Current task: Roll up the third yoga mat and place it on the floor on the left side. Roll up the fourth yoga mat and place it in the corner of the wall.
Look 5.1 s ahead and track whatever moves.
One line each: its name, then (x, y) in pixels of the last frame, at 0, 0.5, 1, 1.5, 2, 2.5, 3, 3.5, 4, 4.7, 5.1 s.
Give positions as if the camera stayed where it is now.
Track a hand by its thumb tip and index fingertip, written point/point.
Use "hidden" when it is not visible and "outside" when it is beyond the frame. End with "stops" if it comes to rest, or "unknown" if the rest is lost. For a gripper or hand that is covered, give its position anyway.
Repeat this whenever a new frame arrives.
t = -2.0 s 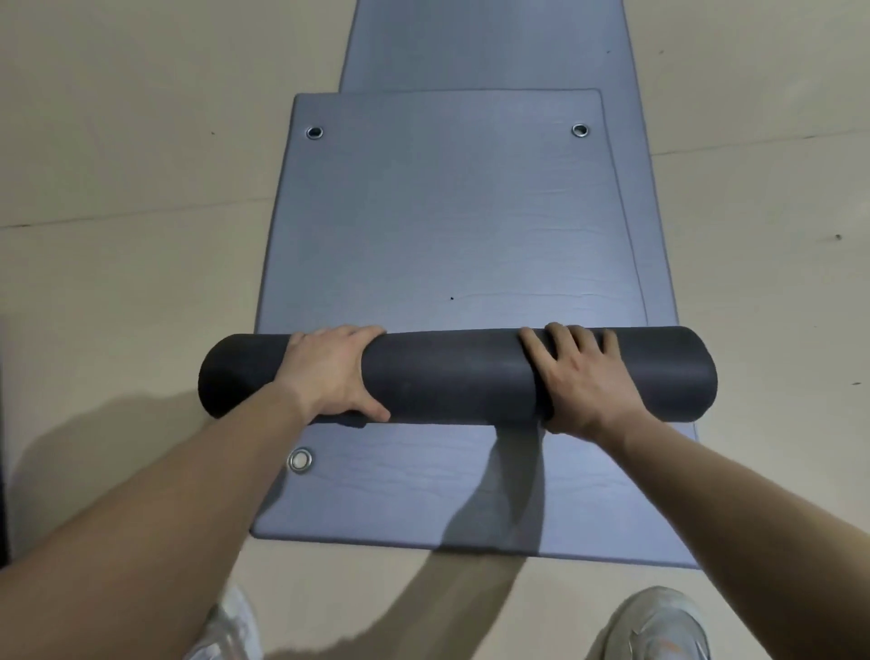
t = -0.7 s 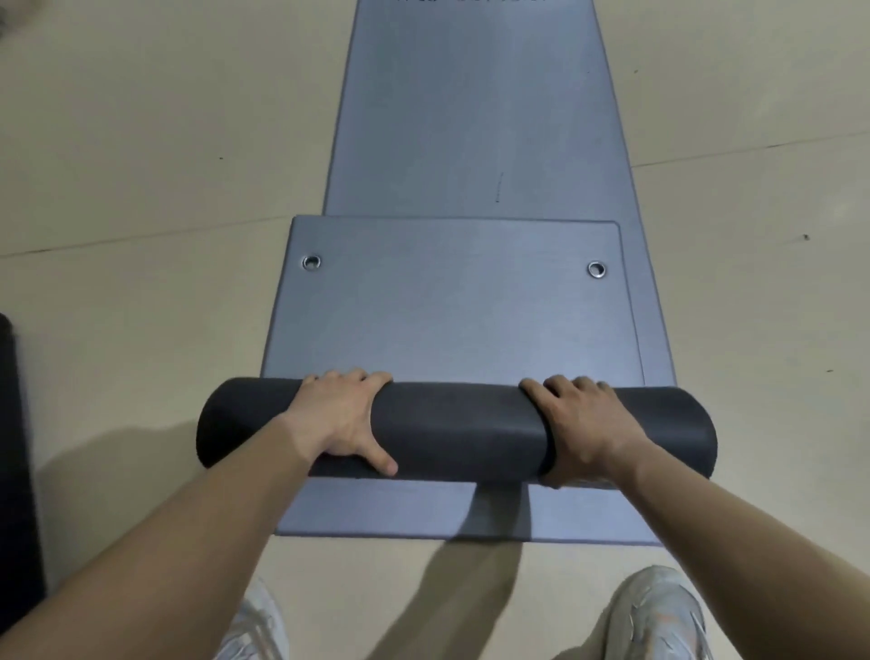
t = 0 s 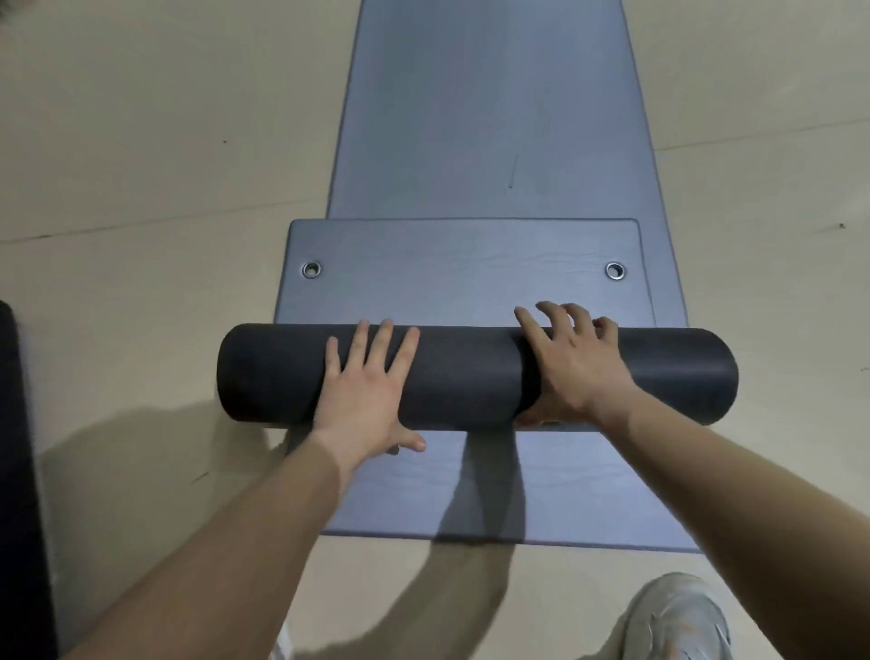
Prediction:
black and blue-grey yoga mat: (476, 374) (469, 417) (476, 390) (401, 376) (110, 469) outside (115, 481) stops
black and blue-grey yoga mat with gym logo: (492, 156) (492, 156) (492, 156) (492, 156) (492, 156) (492, 156) (511, 279) (512, 249) (501, 281) (505, 326) (505, 345)
left hand: (431, 442)/(410, 324) (423, 468)/(422, 367) (439, 465)/(430, 356) (367, 378)/(306, 357) (104, 503)/(78, 493) (28, 558)/(18, 534) (442, 547)/(447, 482) (441, 497)/(434, 489) (444, 420)/(429, 402) (445, 438)/(414, 440) (453, 401)/(425, 396)
right hand: (515, 431)/(522, 305) (543, 475)/(521, 364) (512, 435)/(522, 313) (442, 429)/(465, 359) (105, 535)/(176, 477) (152, 577)/(205, 515) (555, 542)/(550, 492) (561, 505)/(560, 497) (548, 415)/(562, 412) (546, 455)/(591, 452) (523, 475)/(555, 415)

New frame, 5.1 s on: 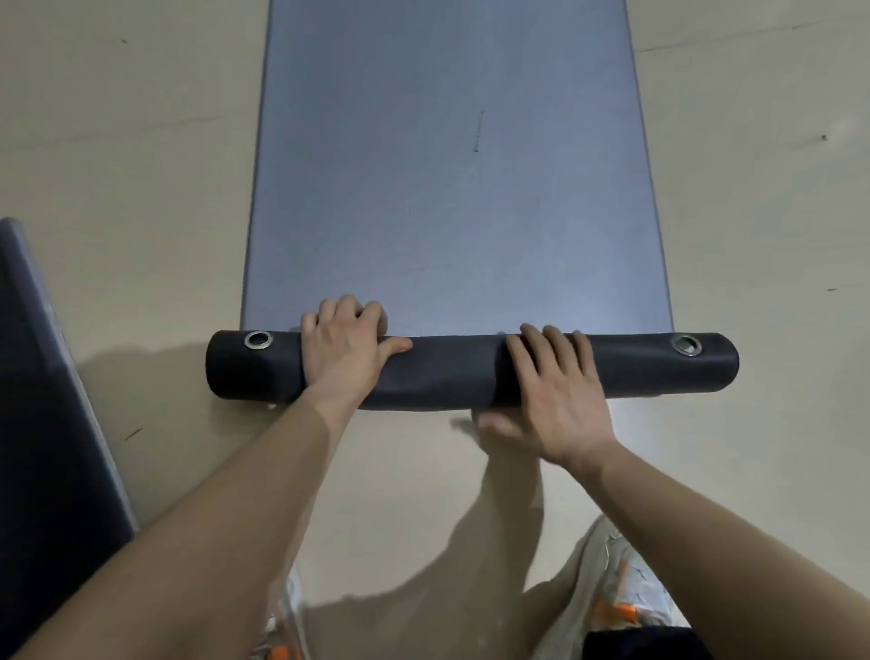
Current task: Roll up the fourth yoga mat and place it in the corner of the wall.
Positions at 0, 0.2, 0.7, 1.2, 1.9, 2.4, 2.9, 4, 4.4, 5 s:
black and blue-grey yoga mat with gym logo: (462, 272) (459, 280) (467, 315) (468, 286) (470, 323) (474, 288) (471, 334) (469, 289) (473, 372) (478, 302)
left hand: (409, 339)/(380, 335) (420, 384)/(380, 342) (389, 435)/(403, 395) (421, 393)/(406, 301) (399, 424)/(418, 355) (427, 378)/(406, 271) (405, 428)/(399, 340) (407, 363)/(400, 271) (412, 447)/(411, 359) (426, 363)/(403, 273)
right hand: (484, 411)/(519, 348) (501, 392)/(509, 321) (509, 440)/(531, 376) (512, 351)/(543, 320) (540, 420)/(536, 333) (539, 389)/(543, 304) (526, 420)/(527, 341) (525, 355)/(530, 278) (518, 480)/(523, 353) (518, 370)/(517, 279)

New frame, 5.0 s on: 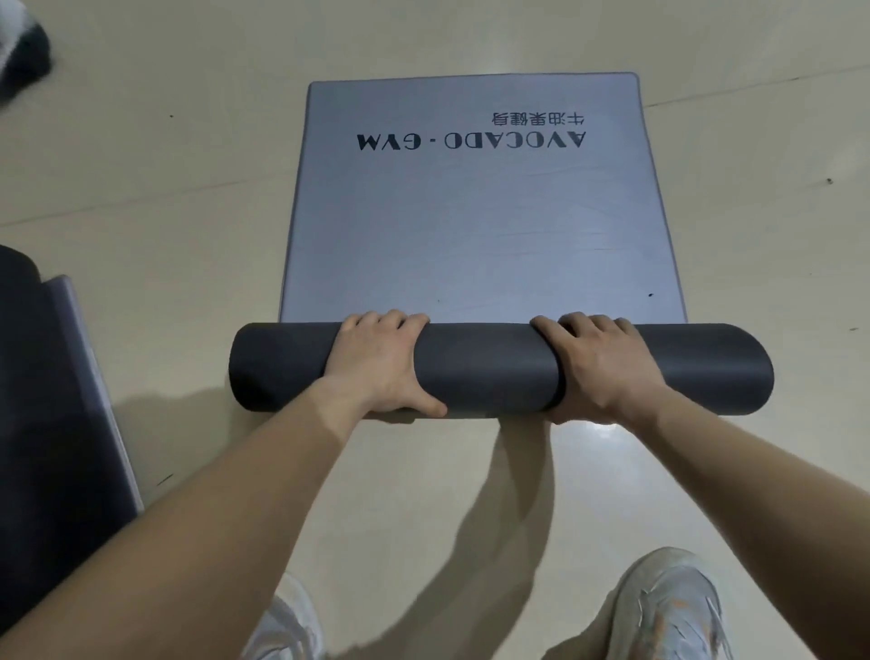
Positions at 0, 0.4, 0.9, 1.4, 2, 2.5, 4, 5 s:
black and blue-grey yoga mat with gym logo: (496, 347) (497, 425) (484, 353) (486, 378) (481, 360) (475, 379) (466, 314) (463, 312)
left hand: (448, 411)/(424, 322) (438, 515)/(406, 398) (441, 425)/(407, 326) (429, 430)/(413, 338) (443, 407)/(421, 317) (434, 428)/(421, 333) (303, 306)/(193, 323) (334, 298)/(224, 269)
right hand: (538, 417)/(535, 327) (543, 499)/(524, 403) (521, 416)/(522, 293) (551, 438)/(534, 342) (517, 419)/(517, 294) (526, 442)/(513, 330) (622, 289)/(725, 270) (597, 310)/(647, 254)

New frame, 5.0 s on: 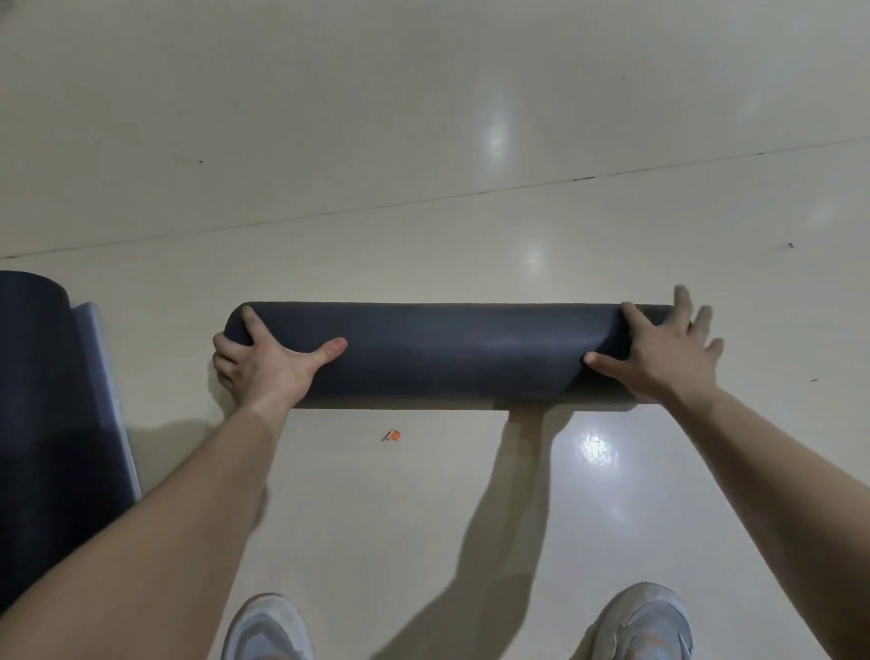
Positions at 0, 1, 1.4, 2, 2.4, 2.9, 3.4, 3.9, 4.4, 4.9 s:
black and blue-grey yoga mat with gym logo: (459, 354) (398, 460) (388, 452) (467, 305) hidden hidden hidden hidden hidden hidden
left hand: (344, 337)/(245, 307) (403, 393)/(367, 416) (379, 439)/(362, 444) (451, 283)/(426, 289) unknown
right hand: (579, 356)/(625, 308) (407, 483)/(443, 472) (386, 465)/(400, 486) (476, 303)/(474, 353) unknown

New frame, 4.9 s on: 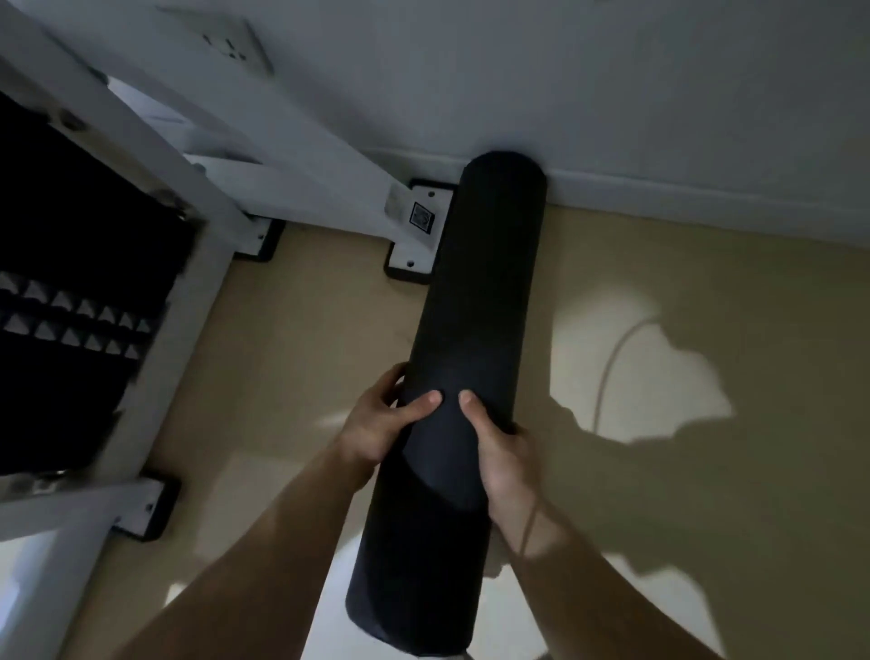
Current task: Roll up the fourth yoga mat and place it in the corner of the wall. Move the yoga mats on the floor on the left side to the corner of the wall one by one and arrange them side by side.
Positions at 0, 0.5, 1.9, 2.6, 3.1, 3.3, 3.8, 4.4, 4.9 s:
black and blue-grey yoga mat with gym logo: (458, 388) (454, 348) hidden hidden hidden hidden hidden hidden hidden
left hand: (441, 399)/(427, 369) (443, 472)/(411, 440) unknown
right hand: (449, 394)/(461, 416) (554, 438)/(575, 457) unknown

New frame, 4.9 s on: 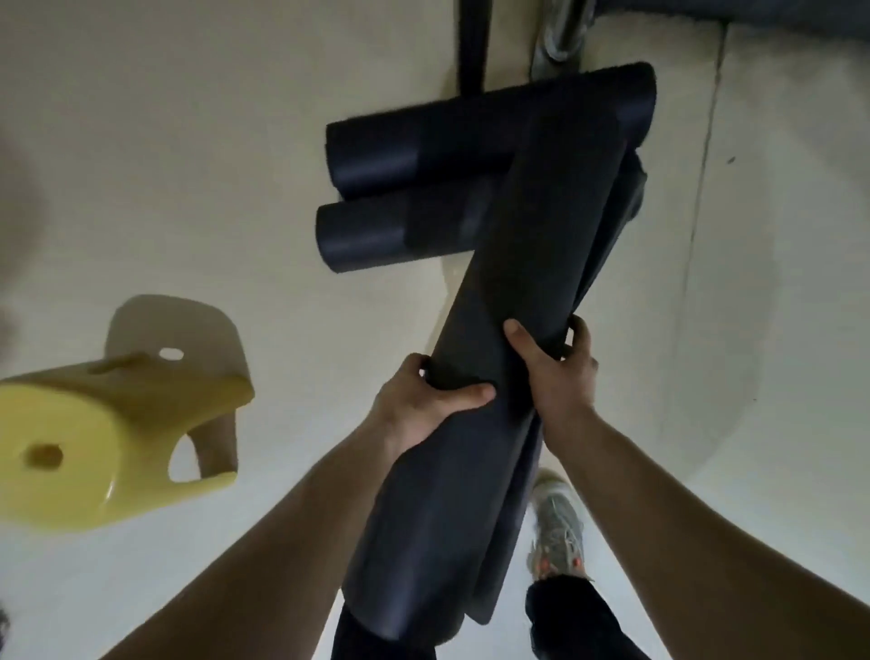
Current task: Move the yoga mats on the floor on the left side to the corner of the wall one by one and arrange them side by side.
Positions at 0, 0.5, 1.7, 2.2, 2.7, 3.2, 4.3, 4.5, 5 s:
black and blue-grey yoga mat: (496, 361) outside outside outside outside outside hidden hidden hidden
rolled black yoga mat: (455, 218) (455, 218) (455, 218) (455, 218) (455, 218) (455, 218) (479, 212) stops
left hand: (496, 390)/(444, 366) outside outside outside outside outside (378, 223)/(322, 227) (358, 225)/(320, 240) (366, 217)/(329, 240)
right hand: (507, 323)/(556, 311) outside outside outside outside outside (584, 197)/(635, 186) (589, 196)/(641, 183) (558, 208)/(626, 166)

